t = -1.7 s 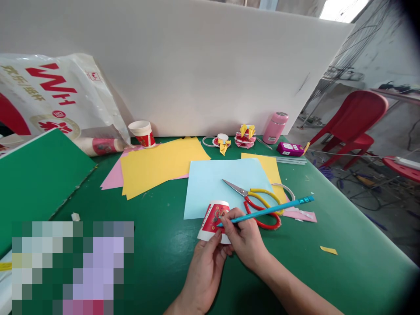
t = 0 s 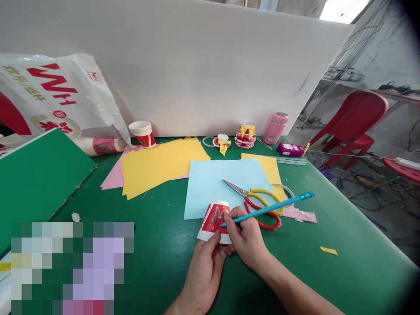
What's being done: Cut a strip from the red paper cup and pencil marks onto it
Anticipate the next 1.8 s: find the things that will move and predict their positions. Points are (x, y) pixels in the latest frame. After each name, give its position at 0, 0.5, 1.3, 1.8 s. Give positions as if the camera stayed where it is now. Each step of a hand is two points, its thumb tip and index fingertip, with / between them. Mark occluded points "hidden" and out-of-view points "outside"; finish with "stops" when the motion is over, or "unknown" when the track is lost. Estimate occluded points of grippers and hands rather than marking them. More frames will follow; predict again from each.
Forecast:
right hand: (226, 218)/(229, 225) (228, 218)/(230, 226) (225, 220)/(227, 227) (235, 215)/(238, 225)

